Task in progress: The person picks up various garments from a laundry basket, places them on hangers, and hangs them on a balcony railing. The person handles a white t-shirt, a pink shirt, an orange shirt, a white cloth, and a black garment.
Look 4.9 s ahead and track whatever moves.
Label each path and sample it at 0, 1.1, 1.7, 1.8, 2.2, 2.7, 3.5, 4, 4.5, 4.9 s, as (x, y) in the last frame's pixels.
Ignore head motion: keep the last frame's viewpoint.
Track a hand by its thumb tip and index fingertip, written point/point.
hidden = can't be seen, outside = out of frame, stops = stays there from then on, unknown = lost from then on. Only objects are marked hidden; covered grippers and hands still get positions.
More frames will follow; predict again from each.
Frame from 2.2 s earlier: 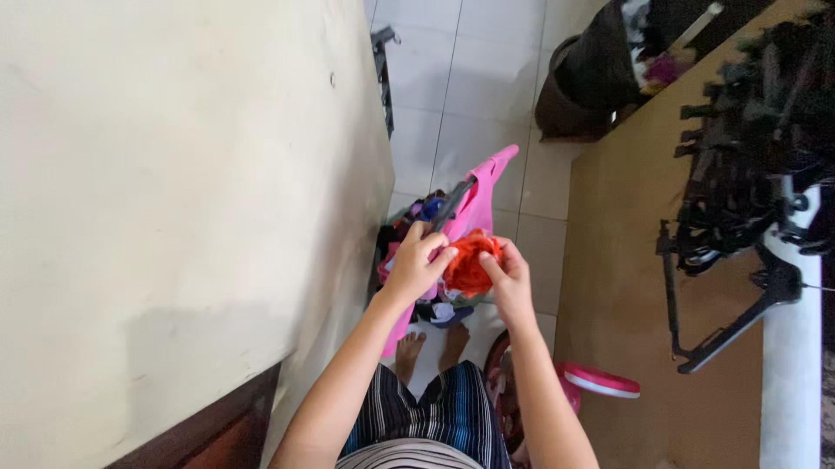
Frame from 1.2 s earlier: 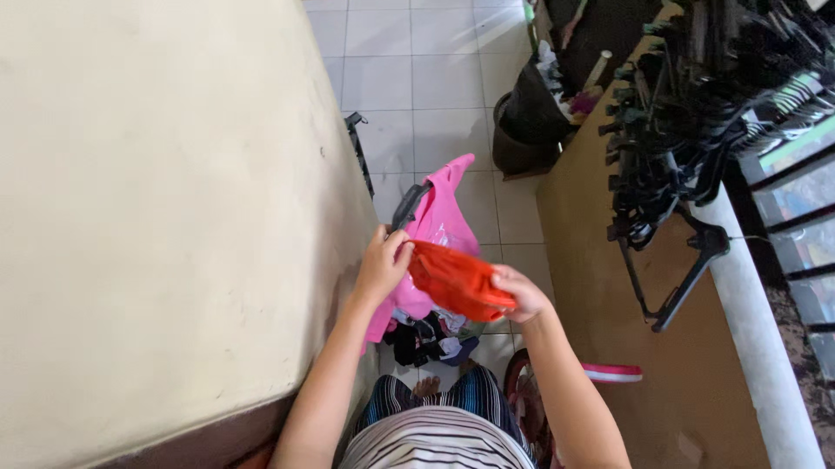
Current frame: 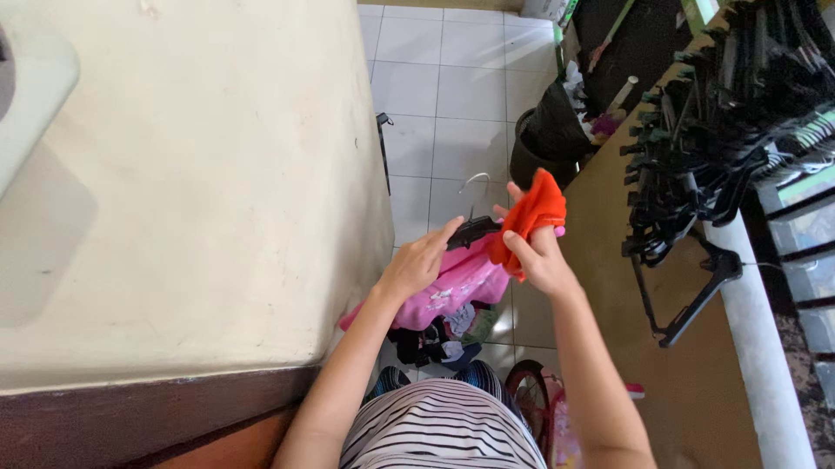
pink child's t-shirt: (450, 287) (461, 297) (537, 335) (545, 366) (576, 434) outside outside outside hidden hidden
black plastic hanger: (472, 231) (513, 238) (578, 279) (605, 309) (696, 437) outside hidden hidden hidden hidden
small orange garment: (532, 219) (500, 261) (563, 309) (586, 341) (650, 457) outside outside hidden hidden hidden
left hand: (443, 248)/(458, 217) (461, 230)/(449, 240) (543, 272)/(547, 252) (574, 296)/(571, 278) (654, 393)/(650, 381) outside outside unknown
right hand: (510, 236)/(524, 188) (556, 246)/(555, 238) (612, 328)/(614, 325) (633, 363)/(635, 361) outside outside outside unknown

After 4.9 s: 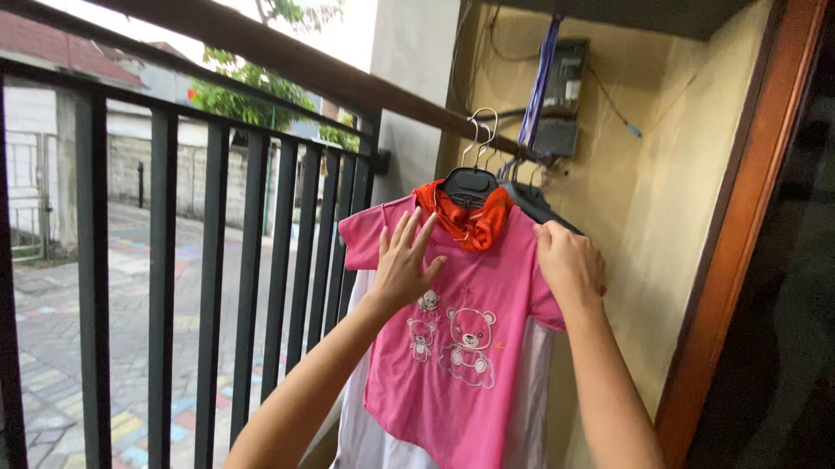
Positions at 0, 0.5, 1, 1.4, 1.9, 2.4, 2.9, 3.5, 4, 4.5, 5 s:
pink child's t-shirt: (450, 326) (450, 300) (467, 317) (467, 317) (467, 317) hidden hidden hidden hidden hidden hidden
black plastic hanger: (468, 184) (453, 175) (461, 177) (461, 177) hidden hidden hidden hidden hidden hidden hidden
small orange garment: (467, 221) (449, 205) (454, 212) (454, 212) (454, 212) hidden hidden hidden hidden hidden hidden
left hand: (444, 260)/(434, 213) (436, 240)/(422, 198) (423, 252)/(409, 208) (369, 314)/(355, 265) (277, 445)/(253, 389) outside unknown
right hand: (538, 225)/(546, 237) (510, 204)/(516, 213) (466, 229)/(477, 199) (391, 294)/(396, 261) (277, 422)/(275, 377) outside outside unknown

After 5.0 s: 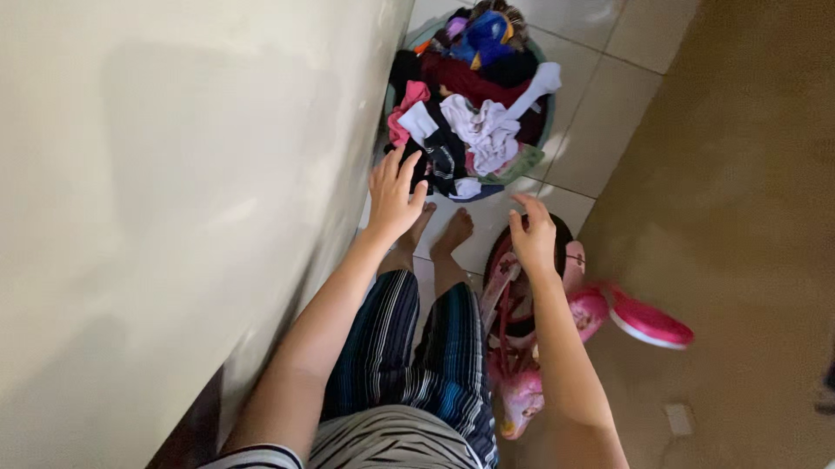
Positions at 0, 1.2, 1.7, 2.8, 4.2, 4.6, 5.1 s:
lavender-white garment: (481, 132) (476, 139) (483, 142) (666, 275) outside outside outside
left hand: (424, 183)/(417, 151) (431, 176)/(428, 150) (459, 184)/(452, 145) (533, 279)/(535, 230) unknown
right hand: (514, 213)/(516, 196) (483, 148)/(484, 137) (519, 170)/(507, 160) outside unknown

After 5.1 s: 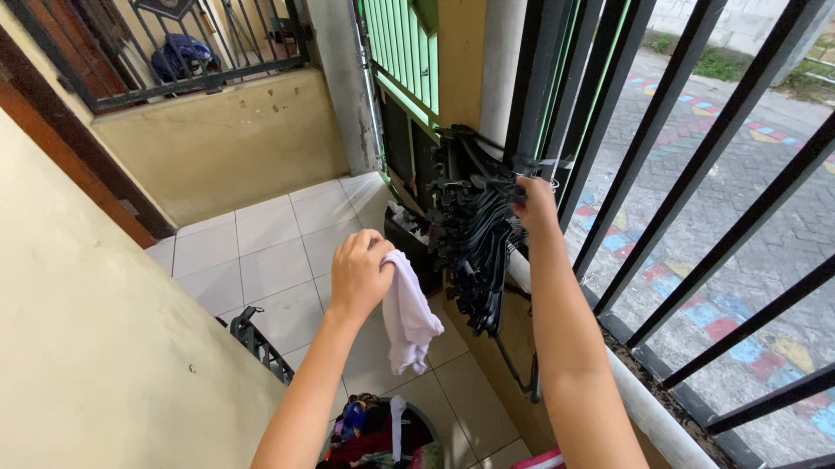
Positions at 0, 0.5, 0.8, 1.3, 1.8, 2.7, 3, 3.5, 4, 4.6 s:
lavender-white garment: (408, 313) (380, 324) (368, 348) (320, 395) (350, 418) (330, 394) (347, 374) (377, 370) (406, 373) (381, 435)
black hanger with clips: (493, 159) (486, 170) (431, 207) (368, 272) (380, 289) (312, 259) (295, 269) (345, 291) (383, 315) (378, 312)
left hand: (389, 258)/(390, 252) (363, 270)/(366, 264) (338, 301)/(340, 293) (312, 352)/(319, 341) (315, 387)/(323, 377) (299, 354)/(300, 345) (282, 360)/(282, 356) (314, 370)/(335, 364) (348, 400)/(358, 391) (348, 397)/(355, 399)
right hand: (519, 177)/(521, 182) (518, 230)/(509, 220) (491, 275)/(481, 252) (455, 273)/(443, 255) (389, 308)/(400, 299) (375, 377)/(377, 375) (403, 345)/(392, 343) (345, 346)/(346, 347) (364, 408)/(380, 400) (346, 385)/(345, 378)

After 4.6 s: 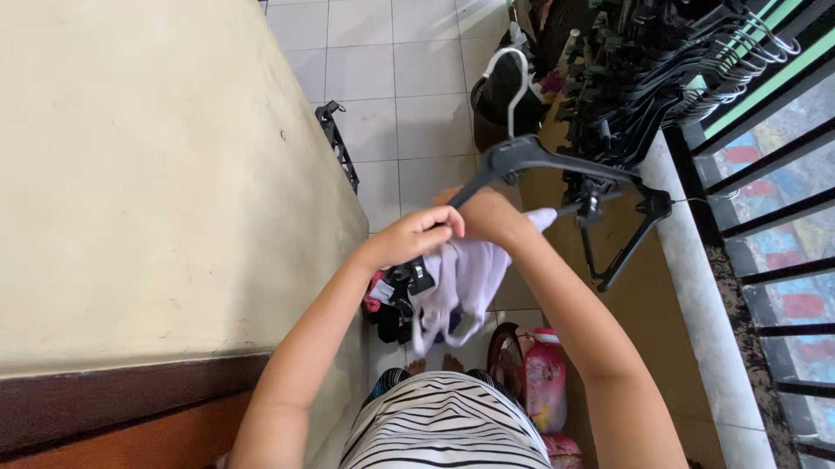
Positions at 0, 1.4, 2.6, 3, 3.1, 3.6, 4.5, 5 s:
lavender-white garment: (463, 274) (432, 244) (367, 192) (367, 212) (369, 222) (376, 250) (395, 243) (400, 248)
black hanger with clips: (515, 156) (458, 134) (365, 178) (369, 207) (371, 219) (373, 243) (387, 235) (399, 230)
white and black sock: (436, 257) (436, 257) (436, 257) (436, 257) (436, 257) (437, 251) (424, 234) (418, 228)
left hand: (454, 229)/(458, 234) (408, 218)/(417, 208) (349, 216)/(351, 230) (360, 235)/(363, 243) (364, 245)/(367, 252) (370, 263)/(374, 269) (379, 256)/(385, 264) (384, 252)/(390, 262)
right hand: (445, 218)/(443, 211) (474, 202)/(480, 195) (458, 249)/(455, 243) (447, 261)/(447, 257) (446, 264)/(446, 260) (442, 257)/(447, 253) (426, 247)/(429, 235) (414, 233)/(420, 225)

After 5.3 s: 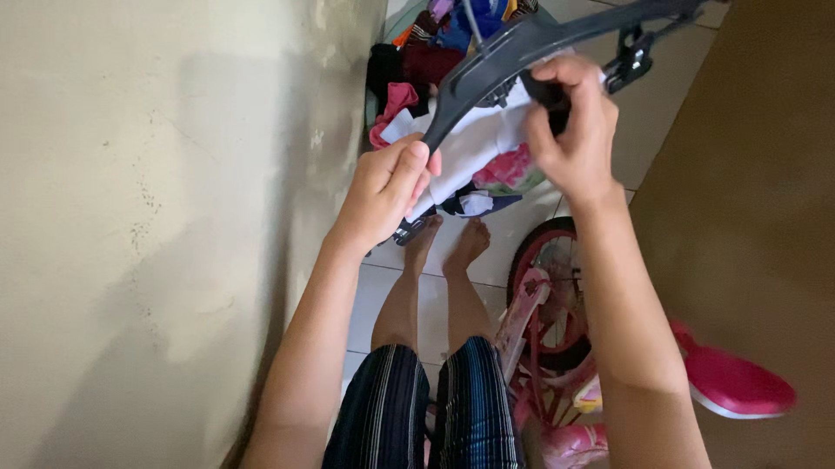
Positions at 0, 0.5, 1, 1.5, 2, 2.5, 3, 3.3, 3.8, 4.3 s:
lavender-white garment: (467, 150) (463, 144) (427, 109) (436, 110) (455, 121) (438, 113) (405, 177) (386, 172) (398, 181) (431, 121)
black hanger with clips: (489, 68) (479, 73) (372, 64) (385, 57) (448, 55) (512, 92) (392, 101) (342, 101) (376, 99) (463, 102)
white and black sock: (541, 94) (519, 85) (494, 70) (469, 56) (511, 56) hidden hidden hidden (449, 97) (511, 91)
white and black sock: (402, 128) (402, 128) (402, 128) (481, 188) (706, 180) (564, 127) (438, 144) (413, 129) (436, 145) (473, 197)
white and black sock: (475, 203) (475, 203) (475, 203) (475, 203) (475, 203) (475, 203) (475, 203) (490, 216) (524, 188) (595, 167)
left hand: (420, 142)/(435, 176) (424, 138)/(432, 162) (367, 126)/(392, 138) (371, 128)/(397, 143) (409, 130)/(425, 151) (436, 159)/(442, 174) (378, 148)/(394, 162) (344, 148)/(367, 161) (366, 154)/(384, 167) (406, 182)/(409, 188)
right hand: (539, 101)/(549, 72) (537, 110)/(549, 66) (480, 184)/(485, 176) (484, 181)/(474, 167) (550, 188)/(549, 172) (429, 156)/(435, 134) (519, 193)/(523, 185) (494, 229)/(504, 204) (536, 190)/(543, 189) (645, 180)/(638, 167)

